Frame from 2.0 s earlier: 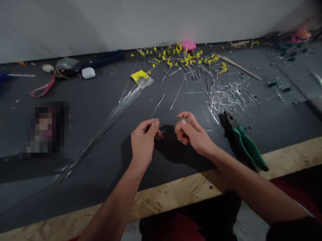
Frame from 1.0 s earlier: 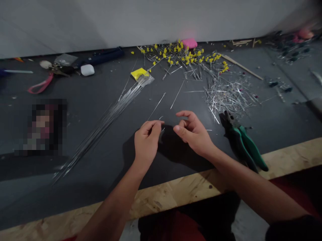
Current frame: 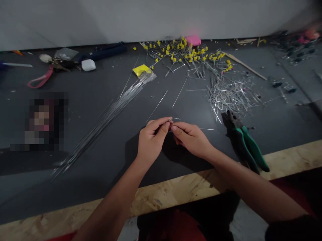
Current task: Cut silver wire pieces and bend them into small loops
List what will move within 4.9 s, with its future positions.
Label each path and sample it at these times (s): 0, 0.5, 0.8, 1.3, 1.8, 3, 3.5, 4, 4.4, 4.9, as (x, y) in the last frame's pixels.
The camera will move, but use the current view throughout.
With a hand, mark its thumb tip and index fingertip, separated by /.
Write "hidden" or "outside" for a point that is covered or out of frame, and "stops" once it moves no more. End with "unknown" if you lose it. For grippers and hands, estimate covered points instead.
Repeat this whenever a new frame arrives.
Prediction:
silver wire loop: (172, 125) (164, 113) (167, 114) (171, 115) (172, 113) (172, 116) (170, 115) stops
left hand: (169, 124)/(172, 119) (160, 117)/(161, 117) (160, 118)/(162, 118) (162, 118)/(166, 118) (166, 124)/(167, 116) (166, 121)/(167, 119) (164, 120)/(165, 118) stops
right hand: (171, 128)/(167, 134) (174, 124)/(173, 126) (179, 119)/(174, 118) (181, 117)/(175, 117) (183, 116)/(177, 115) (180, 118)/(175, 118) (182, 117)/(175, 117) (179, 119)/(174, 119) stops

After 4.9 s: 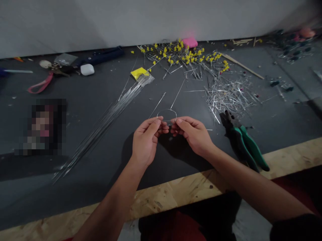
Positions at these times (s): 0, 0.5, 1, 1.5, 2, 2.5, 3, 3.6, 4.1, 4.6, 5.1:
silver wire loop: (167, 117) (167, 118) (166, 118) (164, 117) (166, 118) (167, 118) (160, 122) (164, 126) (166, 129) (168, 128) (169, 128)
short straight silver wire: (168, 121) (167, 122) (167, 122) (167, 123) (168, 124) (169, 120) (172, 123) (178, 128) (175, 130) (170, 136) (176, 134)
left hand: (161, 121)/(162, 119) (161, 121)/(162, 119) (161, 121)/(161, 119) (160, 121)/(160, 119) (162, 122)/(162, 119) (162, 121)/(162, 119) (158, 119)/(158, 117) (161, 122)/(161, 122) (164, 125)/(165, 124) (171, 128)/(172, 123) (175, 133)/(173, 122)
right hand: (177, 120)/(172, 122) (177, 121)/(172, 122) (177, 121)/(174, 121) (174, 125)/(172, 122) (176, 123)/(173, 121) (178, 119)/(176, 120) (186, 114)/(189, 116) (178, 121)/(180, 121) (174, 124)/(175, 126) (173, 127)/(173, 125) (175, 124)/(174, 117)

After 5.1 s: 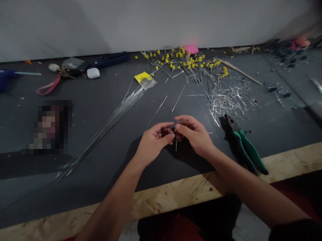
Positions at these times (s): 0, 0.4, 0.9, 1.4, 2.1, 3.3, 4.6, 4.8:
silver wire loop: (171, 131) (172, 128) (168, 127) (169, 142) (150, 144) stops
short straight silver wire: (177, 136) (178, 134) (186, 128) (193, 120) (188, 137) (217, 115) (195, 107) (195, 107)
longer straight silver wire: (179, 98) (179, 98) (179, 98) (179, 98) (179, 98) (182, 95) (190, 155) (190, 153)
left hand: (176, 135)/(174, 124) (174, 134)/(172, 123) (168, 128)/(166, 120) (167, 136)/(171, 135) (182, 154)/(179, 148) (189, 121)/(180, 106) (163, 190)/(186, 180) (175, 184)/(189, 179)
right hand: (176, 126)/(175, 120) (177, 125)/(176, 119) (186, 116)/(185, 115) (195, 107)/(197, 107) (207, 133)/(209, 136) (220, 115)/(225, 115) unknown

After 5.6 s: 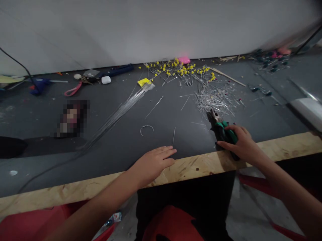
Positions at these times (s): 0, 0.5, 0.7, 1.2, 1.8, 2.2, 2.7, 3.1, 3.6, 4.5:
longer straight silver wire: (174, 141) (158, 135) (147, 131) (165, 134) (174, 137) (174, 136) (173, 139) (174, 138) (172, 139) (163, 132)
green-handled pliers: (224, 133) (229, 140) (214, 158) (183, 163) (177, 161) (176, 160) (179, 161) (181, 161) (182, 161) hidden
left hand: (163, 163)/(174, 165) (166, 157)/(173, 159) (142, 137)/(143, 138) (150, 139)/(150, 140) (159, 143)/(159, 146) (162, 146)/(161, 145) (160, 147)/(160, 147) (159, 147)/(158, 147) (162, 147)/(162, 145) (151, 140)/(149, 140)
right hand: (218, 141)/(223, 130) (228, 141)/(223, 140) (221, 167)/(208, 152) (193, 187)/(177, 161) (182, 185)/(170, 166) (181, 183)/(170, 165) (184, 182)/(172, 161) (185, 183)/(172, 161) (185, 178)/(176, 170) unknown

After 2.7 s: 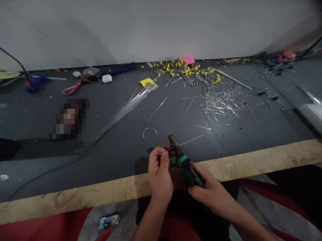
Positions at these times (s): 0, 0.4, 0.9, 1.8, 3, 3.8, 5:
longer straight silver wire: (181, 145) (181, 144) (180, 145) (171, 136) (207, 148) hidden (182, 100)
green-handled pliers: (188, 169) (189, 170) (190, 169) hidden (235, 137) stops
left hand: (165, 152)/(165, 152) (164, 152)/(163, 152) (167, 152)/(168, 151) (157, 146)/(154, 145) (203, 176)/(199, 175) (182, 152)/(182, 150) (155, 130)/(157, 125)
right hand: (191, 191)/(178, 168) (192, 192)/(178, 168) (192, 187)/(183, 177) unknown

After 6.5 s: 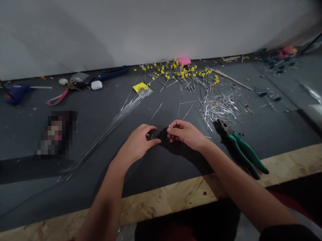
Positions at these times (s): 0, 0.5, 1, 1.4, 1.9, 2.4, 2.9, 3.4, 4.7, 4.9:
silver wire loop: (156, 134) (159, 135) (160, 136) (162, 136) (165, 137) (164, 139) (163, 139) (162, 137) (161, 132) (161, 133)
left hand: (160, 140)/(158, 130) (159, 141)/(159, 133) (155, 130)/(157, 130) (164, 132)/(163, 127) unknown
right hand: (167, 130)/(171, 131) (165, 134)/(169, 134) (165, 134)/(169, 134) (166, 134)/(169, 135) (165, 135)/(168, 136) (166, 137)/(169, 137) (166, 138)/(169, 138) (171, 135)/(172, 135) (165, 132)/(166, 128) (165, 131)/(167, 126)

